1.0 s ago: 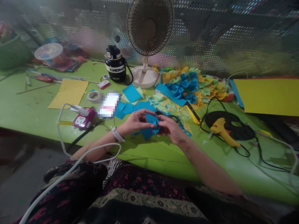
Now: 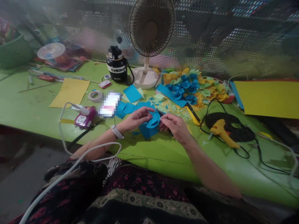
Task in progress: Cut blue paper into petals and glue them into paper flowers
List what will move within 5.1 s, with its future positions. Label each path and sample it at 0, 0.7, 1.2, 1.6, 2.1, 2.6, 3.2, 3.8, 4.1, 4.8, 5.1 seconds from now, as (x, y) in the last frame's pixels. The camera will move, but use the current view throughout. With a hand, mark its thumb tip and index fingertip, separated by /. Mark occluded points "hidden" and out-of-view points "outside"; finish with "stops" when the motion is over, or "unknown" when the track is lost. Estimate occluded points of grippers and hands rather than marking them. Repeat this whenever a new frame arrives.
left hand: (152, 118)/(154, 112) (150, 117)/(153, 113) (151, 118)/(154, 114) (152, 119)/(154, 115) (153, 120)/(155, 114) (153, 120)/(155, 114) (153, 119)/(154, 113) (151, 116)/(150, 108) (151, 115)/(150, 104) (152, 117)/(153, 111) (151, 117)/(155, 111)
right hand: (159, 120)/(160, 123) (158, 119)/(160, 122) (160, 117)/(163, 119) (159, 119)/(162, 118) (160, 121)/(159, 118) (160, 120)/(158, 117) (159, 121)/(153, 119) (154, 125)/(149, 113) (158, 122)/(153, 108) (162, 115)/(160, 113) (163, 115)/(162, 113)

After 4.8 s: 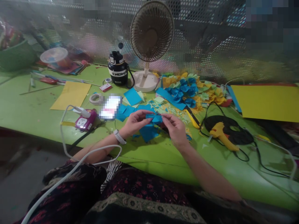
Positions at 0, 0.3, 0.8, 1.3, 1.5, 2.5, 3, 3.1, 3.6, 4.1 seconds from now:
left hand: (152, 120)/(153, 114) (152, 120)/(155, 114) (151, 122)/(154, 119) (147, 113)/(150, 107) (147, 112)/(150, 109) (150, 120)/(153, 114) (147, 120)/(155, 118) (146, 121)/(155, 119) (147, 122)/(154, 120) (151, 131)/(161, 118)
right hand: (162, 118)/(160, 116) (163, 118)/(162, 116) (157, 122)/(158, 121) (161, 120)/(162, 119) (161, 120)/(161, 120) (160, 121)/(160, 120) (159, 121)/(159, 121) (158, 122)/(158, 122) (156, 124)/(156, 123) (159, 120)/(159, 119)

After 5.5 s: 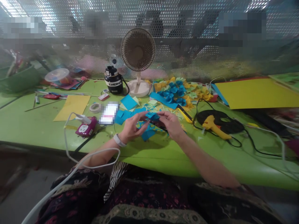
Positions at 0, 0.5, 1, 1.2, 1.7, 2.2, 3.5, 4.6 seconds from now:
left hand: (147, 124)/(149, 112) (148, 119)/(149, 119) (149, 119)/(150, 119) (149, 119)/(150, 119) (146, 122)/(148, 118) (147, 124)/(150, 118) (147, 123)/(152, 118) (146, 125)/(145, 128)
right hand: (156, 117)/(156, 115) (157, 116)/(153, 116) (155, 118)/(155, 117) (154, 119)/(155, 117) (155, 122)/(152, 118) (156, 121)/(151, 118) (158, 119)/(152, 116) (155, 121)/(153, 121)

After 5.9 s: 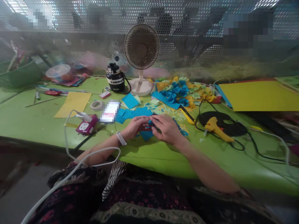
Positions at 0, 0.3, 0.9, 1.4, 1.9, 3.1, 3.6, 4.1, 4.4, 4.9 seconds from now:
left hand: (150, 119)/(150, 119) (151, 121)/(151, 118) (151, 123)/(152, 114) (152, 122)/(151, 122) (152, 121)/(148, 123) (152, 118)/(151, 122) (153, 125)/(152, 122) (152, 122)/(153, 119) (153, 134)/(153, 112) (154, 136)/(155, 124)
right hand: (153, 126)/(148, 118) (155, 124)/(149, 117) (155, 120)/(152, 121) (153, 122)/(151, 123) (154, 122)/(155, 125) (157, 123)/(157, 125) (155, 122)/(158, 126) (158, 123)/(158, 124) (160, 122)/(161, 122) (160, 127)/(161, 127)

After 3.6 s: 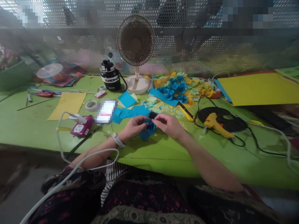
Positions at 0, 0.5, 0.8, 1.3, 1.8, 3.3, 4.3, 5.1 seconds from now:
blue paper flower: (150, 124) (150, 122) (152, 120) (150, 127) (151, 127) (150, 122) (149, 119) (145, 116)
black stapler: (153, 116) (153, 116) (153, 116) (153, 116) (153, 116) (153, 116) (153, 116) (168, 109)
left hand: (151, 124)/(150, 121) (149, 121)/(150, 118) (151, 134)/(150, 111) (152, 136)/(152, 123) (152, 134)/(149, 128) (147, 122)/(150, 116) (146, 118)/(144, 120) (145, 115)/(142, 118)
right hand: (152, 121)/(155, 125) (156, 122)/(156, 123) (158, 121)/(159, 121) (157, 125)/(159, 126) (157, 128)/(158, 128) (155, 120)/(153, 121) (155, 119)/(156, 121) (168, 111)/(169, 105)

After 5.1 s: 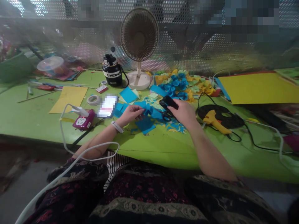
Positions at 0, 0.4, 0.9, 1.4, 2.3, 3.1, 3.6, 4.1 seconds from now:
blue paper flower: (146, 111) (153, 123) (154, 124) stops
black stapler: (169, 105) (172, 103) (184, 107) stops
black-handled scissors: (165, 116) (165, 116) (166, 115) (166, 116) (168, 103) (162, 105) (160, 107) (160, 107)
small folded blue paper square: hidden (126, 110) (126, 110) (126, 110) (157, 106) (154, 99) (150, 93) (146, 89)
left hand: (147, 110)/(143, 113) (152, 123)/(149, 125) (153, 121)/(149, 124) (123, 104)/(118, 103) (155, 106)/(152, 106) (156, 103)/(149, 105) (153, 100)/(147, 103) (149, 96)/(143, 101)
right hand: (169, 107)/(170, 102) (174, 105)/(175, 99) (168, 116)/(169, 115) (168, 121)/(170, 119) (162, 108)/(170, 96) (159, 111)/(160, 101) (158, 115)/(159, 107) (154, 115)/(155, 112)

